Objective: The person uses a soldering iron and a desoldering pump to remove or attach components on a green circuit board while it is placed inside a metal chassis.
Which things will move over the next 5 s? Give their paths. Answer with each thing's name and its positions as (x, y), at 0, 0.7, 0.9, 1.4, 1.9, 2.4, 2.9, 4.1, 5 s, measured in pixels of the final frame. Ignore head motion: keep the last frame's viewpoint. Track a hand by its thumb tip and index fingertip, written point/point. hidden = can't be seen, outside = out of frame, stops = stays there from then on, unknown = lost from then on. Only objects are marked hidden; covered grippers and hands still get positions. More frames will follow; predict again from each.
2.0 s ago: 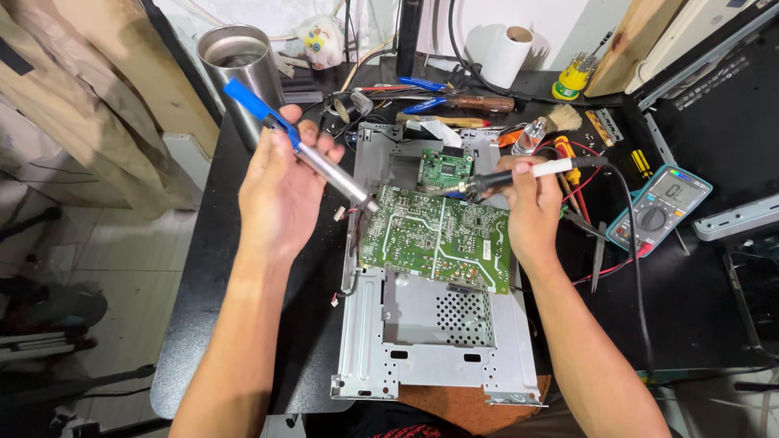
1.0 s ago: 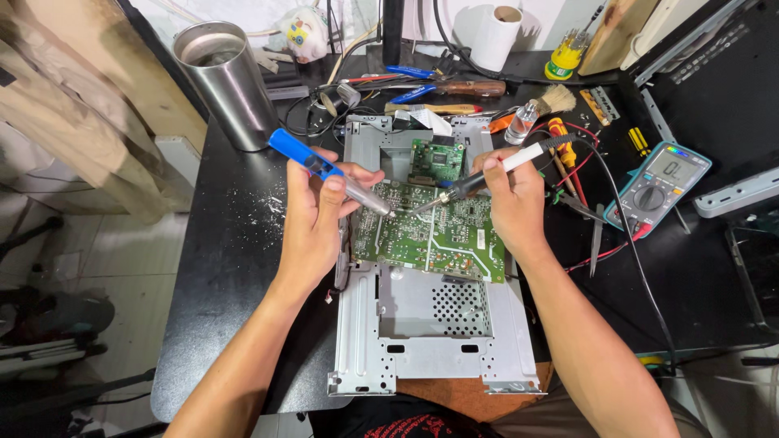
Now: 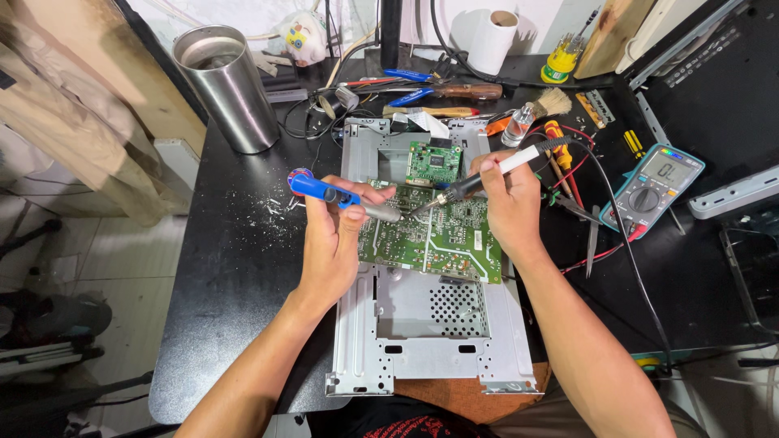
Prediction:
blue and silver desoldering pump: (347, 200) (355, 203) (305, 179) (209, 180) (211, 171) (296, 174) (344, 187) (350, 193) (367, 202)
soldering iron with white and black handle: (483, 176) (488, 172) (496, 170) (500, 168) (507, 167) (492, 176) stops
left hand: (358, 206)/(357, 192) (367, 205)/(365, 193) (306, 174)/(306, 155) (97, 166)/(200, 182) (189, 154)/(216, 165) (286, 168)/(289, 148) (349, 191)/(343, 173) (356, 200)/(351, 183) (374, 206)/(366, 190)
right hand: (486, 162)/(483, 166) (494, 159)/(488, 164) (501, 155)/(495, 162) (510, 154)/(503, 159) (521, 152)/(512, 157) (501, 158)/(494, 166) stops

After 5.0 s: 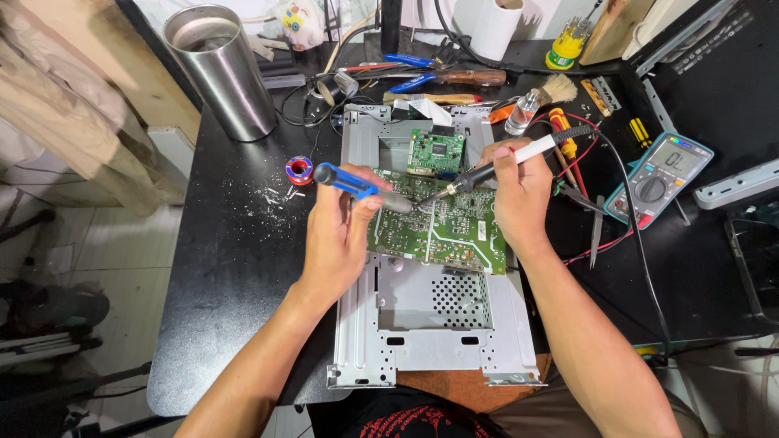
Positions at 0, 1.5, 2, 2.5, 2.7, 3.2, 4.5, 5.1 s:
blue and silver desoldering pump: (369, 192) (177, 160) (183, 160) (293, 166) (307, 167) (312, 170) (346, 189) (348, 189)
soldering iron with white and black handle: (495, 167) (519, 153) (517, 159) (501, 171) stops
left hand: (376, 196)/(368, 179) (160, 150)/(185, 154) (152, 150)/(177, 146) (294, 168)/(292, 143) (308, 171)/(304, 145) (313, 172)/(309, 148) (358, 197)/(345, 175) (359, 198)/(344, 176)
right hand: (502, 150)/(496, 157) (533, 142)/(524, 144) (532, 141)/(522, 148) (508, 152)/(500, 162) stops

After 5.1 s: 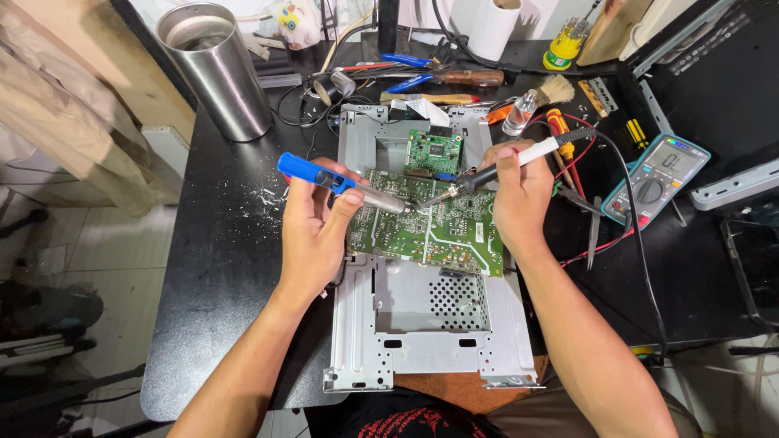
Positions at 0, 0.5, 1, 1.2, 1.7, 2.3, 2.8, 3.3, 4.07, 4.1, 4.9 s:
blue and silver desoldering pump: (347, 185) (355, 192) (363, 197) (371, 199) (242, 162) (166, 164) (170, 168) (168, 166) (193, 172) (192, 172) (105, 189)
soldering iron with white and black handle: (498, 169) (498, 168) (498, 168) (498, 166) (507, 157) (511, 151) (513, 154) (515, 155) (345, 152) (335, 151) (277, 152)
left hand: (358, 194)/(343, 172) (368, 204)/(352, 178) (378, 209)/(362, 186) (382, 208)/(368, 187) (222, 150)/(225, 118) (136, 149)/(172, 158) (153, 152)/(173, 160) (144, 152)/(162, 156) (136, 162)/(143, 166) (135, 163)/(141, 167) (29, 197)/(62, 192)
right hand: (505, 150)/(499, 157) (506, 147)/(499, 157) (505, 148)/(498, 155) (505, 148)/(499, 154) (520, 142)/(509, 148) (527, 138)/(515, 145) (527, 135)/(514, 144) (529, 137)/(518, 145) (330, 193)/(342, 166) (322, 194)/(334, 169) (259, 173)/(263, 157)

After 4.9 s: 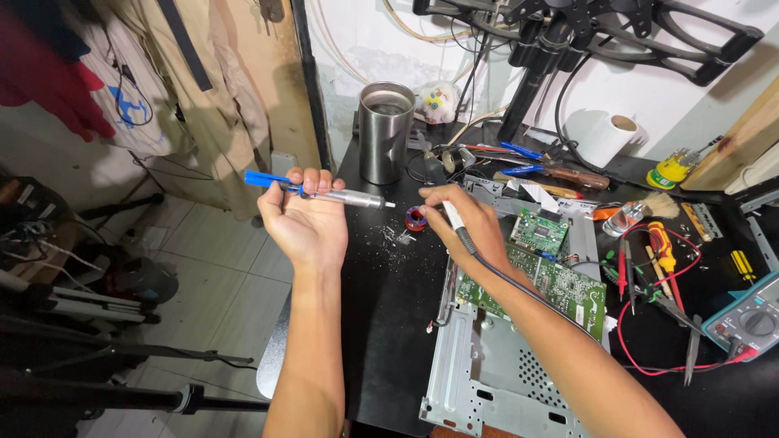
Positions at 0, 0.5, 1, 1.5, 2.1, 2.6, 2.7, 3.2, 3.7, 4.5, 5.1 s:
blue and silver desoldering pump: (318, 191) (395, 192) (493, 204) (486, 210) (484, 215) (479, 225) (479, 229) (494, 251) (501, 258) (505, 248) (385, 197)
soldering iron with white and black handle: (446, 200) (598, 190) (642, 246) (610, 266) (600, 269) (599, 270) (599, 270) (599, 270) (599, 270) (607, 269) (618, 264)
left hand: (274, 182)/(294, 185) (374, 178)/(385, 168) (493, 201)/(497, 183) (486, 207)/(484, 195) (489, 213)/(485, 198) (484, 225)/(481, 211) (483, 228)/(479, 215) (502, 256)/(496, 240) (511, 267)/(507, 250) (510, 251)/(507, 237) (309, 174)/(372, 197)
right hand: (426, 211)/(434, 200) (588, 211)/(587, 189) (656, 246)/(640, 235) (608, 258)/(612, 257) (598, 262)/(603, 263) (598, 263)/(602, 264) (599, 263)/(603, 265) (599, 263)/(604, 264) (600, 262)/(605, 263) (605, 260)/(611, 261) (625, 255)/(621, 256)

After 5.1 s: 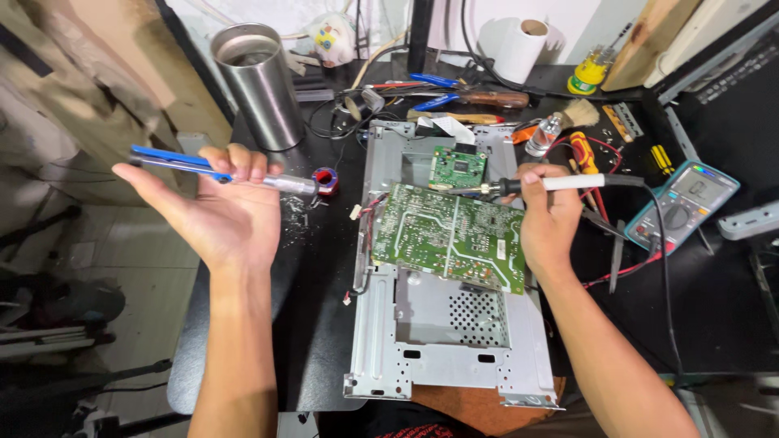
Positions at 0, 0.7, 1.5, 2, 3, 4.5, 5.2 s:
blue and silver desoldering pump: (237, 176) (231, 166) (342, 173) (345, 185) (358, 190) (363, 197) (374, 203)
soldering iron with white and black handle: (523, 185) (519, 188) (505, 167) (488, 153) (483, 157) stops
left hand: (119, 173)/(219, 181) (196, 157)/(219, 148) (349, 177)/(339, 161) (350, 185)/(343, 174) (368, 193)/(356, 179) (376, 201)/(359, 188) (390, 210)/(372, 192)
right hand: (528, 174)/(526, 175) (527, 174)/(523, 177) (507, 156)/(508, 160) (488, 144)/(495, 138) (479, 152)/(488, 145) stops

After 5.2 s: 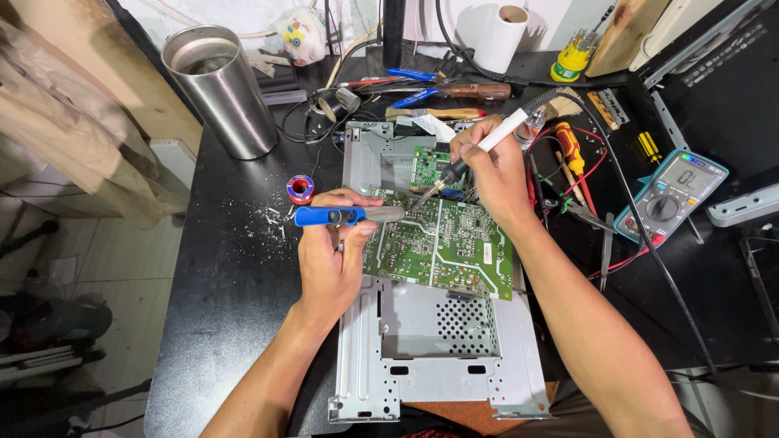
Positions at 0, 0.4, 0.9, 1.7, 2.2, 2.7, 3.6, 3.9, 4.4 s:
blue and silver desoldering pump: (354, 215) (362, 213) (212, 176) (178, 190) (253, 176) (326, 191) (345, 202) (346, 202) (356, 205)
soldering iron with white and black handle: (469, 157) (471, 154) (480, 153) (500, 159) (492, 167) (479, 160) (468, 160) stops
left hand: (372, 222)/(351, 204) (377, 219)/(359, 202) (186, 173)/(176, 134) (155, 176)/(184, 184) (244, 177)/(252, 155) (335, 198)/(324, 170) (356, 207)/(345, 187) (358, 209)/(347, 188) (368, 214)/(354, 194)
right hand: (465, 150)/(474, 144) (468, 148)/(477, 141) (481, 142)/(490, 140) (502, 148)/(514, 146) (490, 155)/(502, 154) (476, 148)/(489, 147) (466, 152)/(474, 145) stops

